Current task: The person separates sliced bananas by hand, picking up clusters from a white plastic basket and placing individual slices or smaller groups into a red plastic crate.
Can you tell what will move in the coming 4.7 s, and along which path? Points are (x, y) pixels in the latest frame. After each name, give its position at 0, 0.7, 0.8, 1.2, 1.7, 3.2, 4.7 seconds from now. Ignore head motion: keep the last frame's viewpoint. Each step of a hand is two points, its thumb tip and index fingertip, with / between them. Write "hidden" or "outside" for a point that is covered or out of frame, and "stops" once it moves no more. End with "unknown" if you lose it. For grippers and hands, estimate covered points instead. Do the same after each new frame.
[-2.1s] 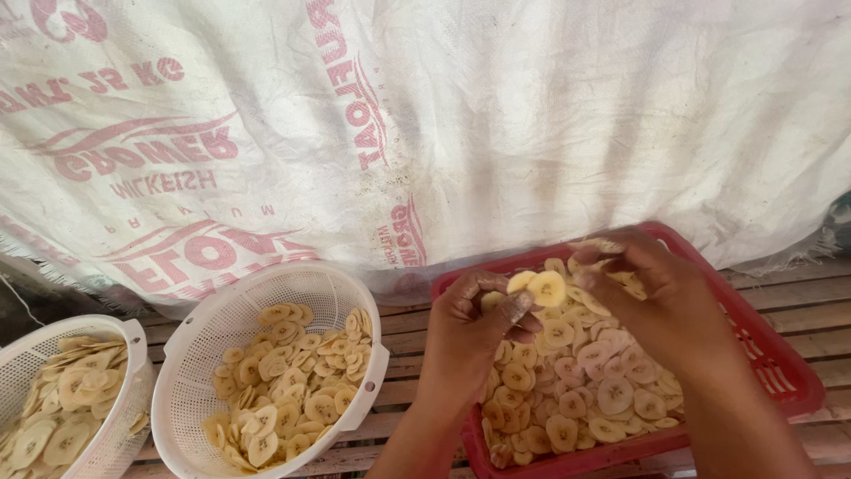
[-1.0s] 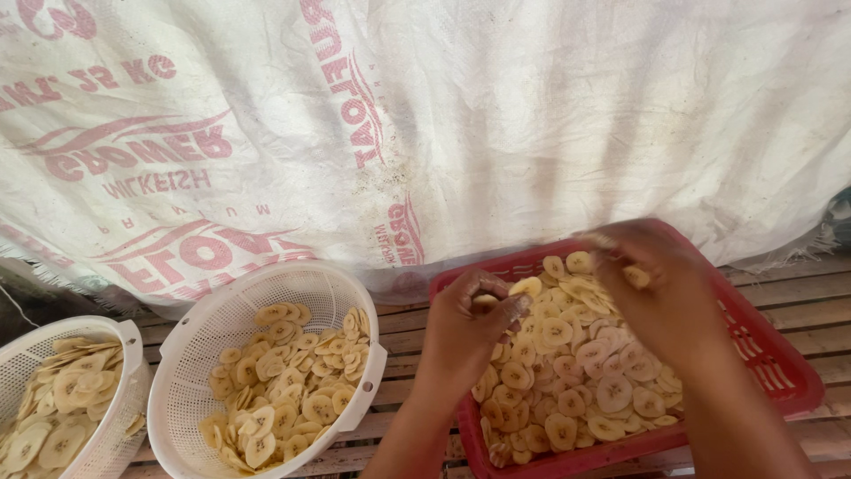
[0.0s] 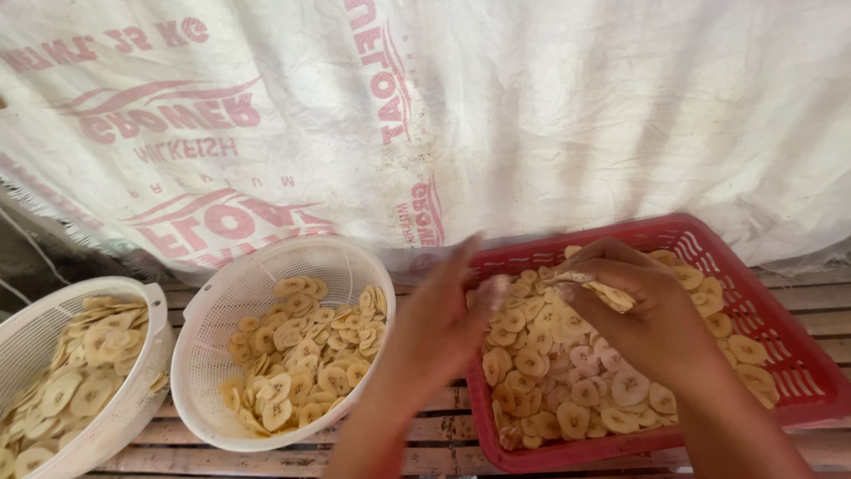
cluster of banana slices: hidden hidden hidden (287, 404) (315, 417) (515, 252) (534, 263)
left hand: (495, 288)/(469, 245) (291, 419)/(272, 376) (292, 418)/(281, 368) (288, 429)/(306, 383) (303, 438)/(332, 398) (489, 250)/(522, 237) (525, 278)/(536, 241)
right hand: (567, 295)/(558, 276) (564, 293)/(558, 275) (567, 293)/(558, 273) (566, 294)/(560, 275) (558, 298)/(552, 280) (530, 296)/(526, 263) (546, 288)/(540, 260)

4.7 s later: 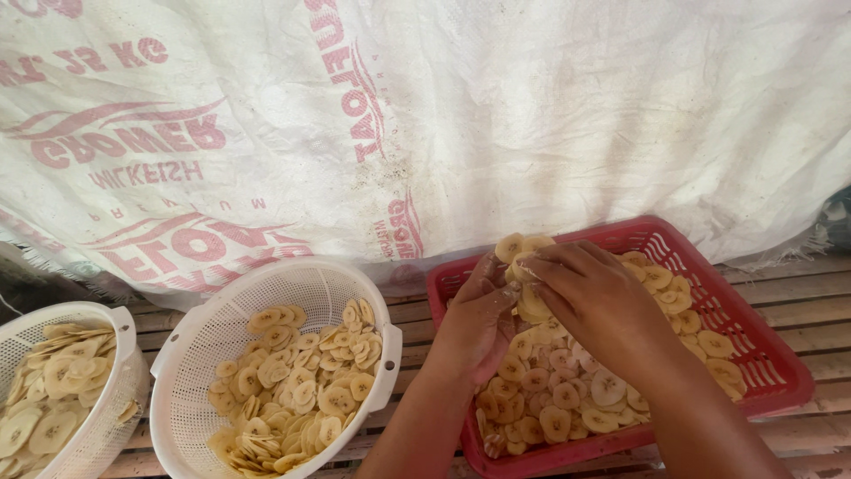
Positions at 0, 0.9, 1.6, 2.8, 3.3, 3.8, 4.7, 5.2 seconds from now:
cluster of banana slices: (524, 266) (497, 266) (520, 277) (523, 273) (524, 276) (504, 271) stops
left hand: (516, 281)/(524, 245) (492, 269)/(496, 232) (521, 276)/(523, 251) (538, 292)/(538, 261) (528, 289)/(528, 263) (505, 277)/(504, 250) (505, 273)/(508, 246) (514, 282)/(513, 255)
right hand: (537, 291)/(529, 263) (584, 330)/(575, 286) (550, 299)/(541, 244) (545, 278)/(550, 252) (551, 270)/(552, 258) (559, 265)/(558, 241) (533, 290)/(523, 260) (534, 286)/(526, 260)

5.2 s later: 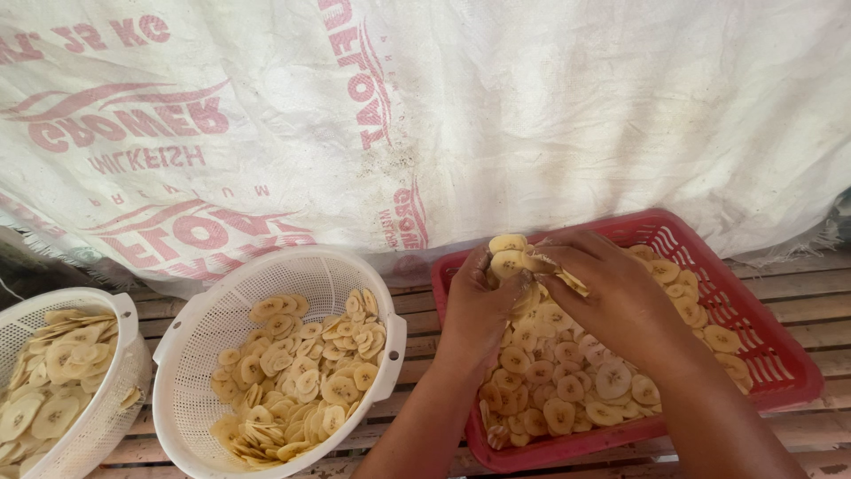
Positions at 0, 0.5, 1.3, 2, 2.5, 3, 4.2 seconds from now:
cluster of banana slices: (513, 262) (510, 263) (533, 286) (532, 292) (534, 296) (539, 291) (509, 273)
left hand: (521, 276)/(521, 248) (518, 272)/(517, 254) (534, 273)/(552, 261) (514, 283)/(532, 247) (527, 292)/(540, 253) (529, 277)/(546, 260) (494, 274)/(503, 240)
right hand: (543, 280)/(535, 253) (579, 240)/(574, 224) (560, 266)/(553, 250) (554, 285)/(542, 254) (552, 287)/(541, 255) (565, 259)/(560, 236) (558, 260)/(550, 245)

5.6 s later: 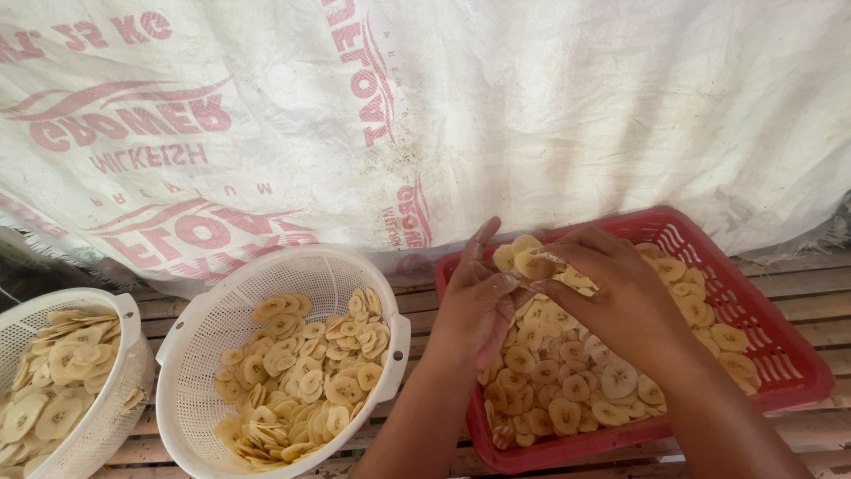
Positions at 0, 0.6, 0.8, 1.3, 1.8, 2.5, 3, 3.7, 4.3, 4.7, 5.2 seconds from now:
cluster of banana slices: (523, 258) (519, 259) (519, 260) (515, 260) (510, 257) (518, 268) (483, 250) (531, 276) (532, 286) hidden hidden
left hand: (514, 272)/(496, 223) (509, 266)/(489, 217) (512, 266)/(488, 220) (527, 279)/(491, 217) (518, 266)/(480, 208) (527, 280)/(495, 212) (495, 258)/(461, 201) (532, 305)/(513, 223) (520, 304)/(508, 215) (515, 319)/(503, 215) (347, 265)/(343, 238)
right hand: (543, 285)/(544, 249) (607, 228)/(607, 220) (549, 290)/(543, 265) (551, 289)/(544, 253) (556, 289)/(544, 256) (570, 280)/(562, 250) (593, 285)/(587, 261) (557, 289)/(552, 249) (576, 290)/(572, 267) (588, 277)/(581, 262) (607, 256)/(605, 242)

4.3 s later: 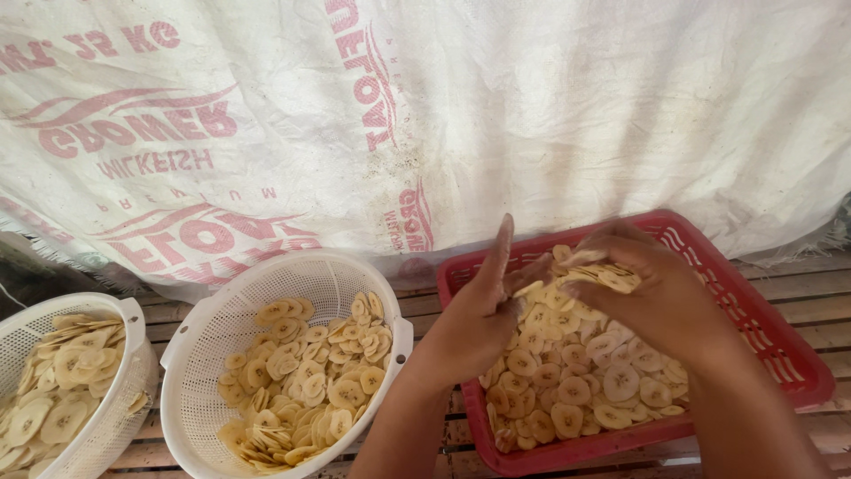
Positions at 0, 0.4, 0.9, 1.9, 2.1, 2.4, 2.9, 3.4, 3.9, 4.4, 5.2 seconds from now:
large cluster of banana slices: hidden hidden hidden (281, 428) (282, 430) (272, 425) (258, 409) (264, 305) (457, 262) (522, 241) (548, 262)
left hand: (519, 305)/(505, 217) (514, 319)/(501, 217) (348, 268)/(343, 242) (278, 453)/(298, 398) (279, 457)/(306, 408) (272, 456)/(294, 406) (263, 435)/(278, 396) (247, 308)/(257, 289) (445, 262)/(453, 245) (509, 241)/(512, 222) (515, 260)/(541, 246)
right hand: (575, 291)/(570, 268) (586, 278)/(578, 262) (605, 257)/(602, 242) (609, 256)/(599, 241) (606, 257)/(598, 244) (605, 257)/(598, 244) (602, 256)/(595, 242) (596, 261)/(586, 248) (530, 305)/(511, 246) (560, 252)/(548, 237) (581, 243)/(577, 239)

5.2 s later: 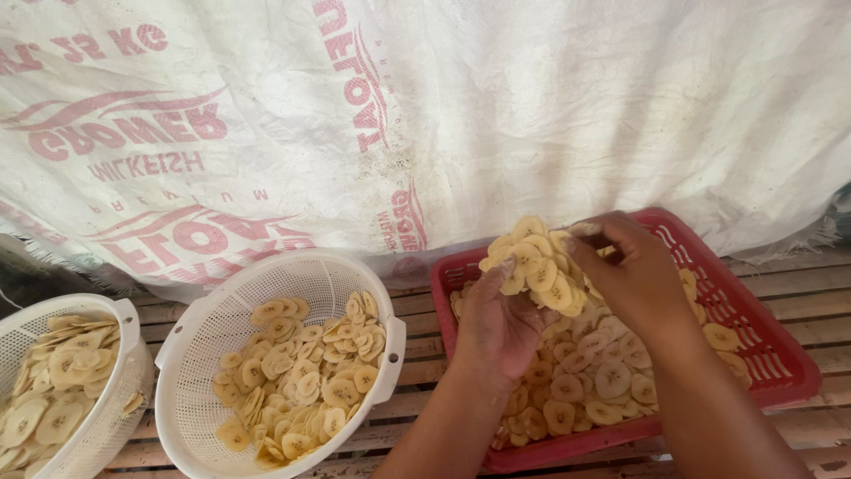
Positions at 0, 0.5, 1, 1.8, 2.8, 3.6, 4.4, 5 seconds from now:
large cluster of banana slices: (537, 265) (520, 254) (538, 274) (521, 274) (527, 280) (512, 266) (516, 267) (509, 263)
left hand: (504, 262)/(531, 248) (504, 258)/(517, 226) (536, 284)/(541, 248) (513, 284)/(527, 253) (516, 289)/(532, 253) (494, 281)/(517, 242) (509, 285)/(522, 253) (495, 276)/(513, 241)
right hand: (569, 246)/(566, 241) (604, 244)/(611, 237) (568, 262)/(566, 237) (549, 290)/(543, 268) (602, 254)/(601, 243) (578, 288)/(570, 271) (532, 296)/(527, 269) (593, 238)/(588, 225)

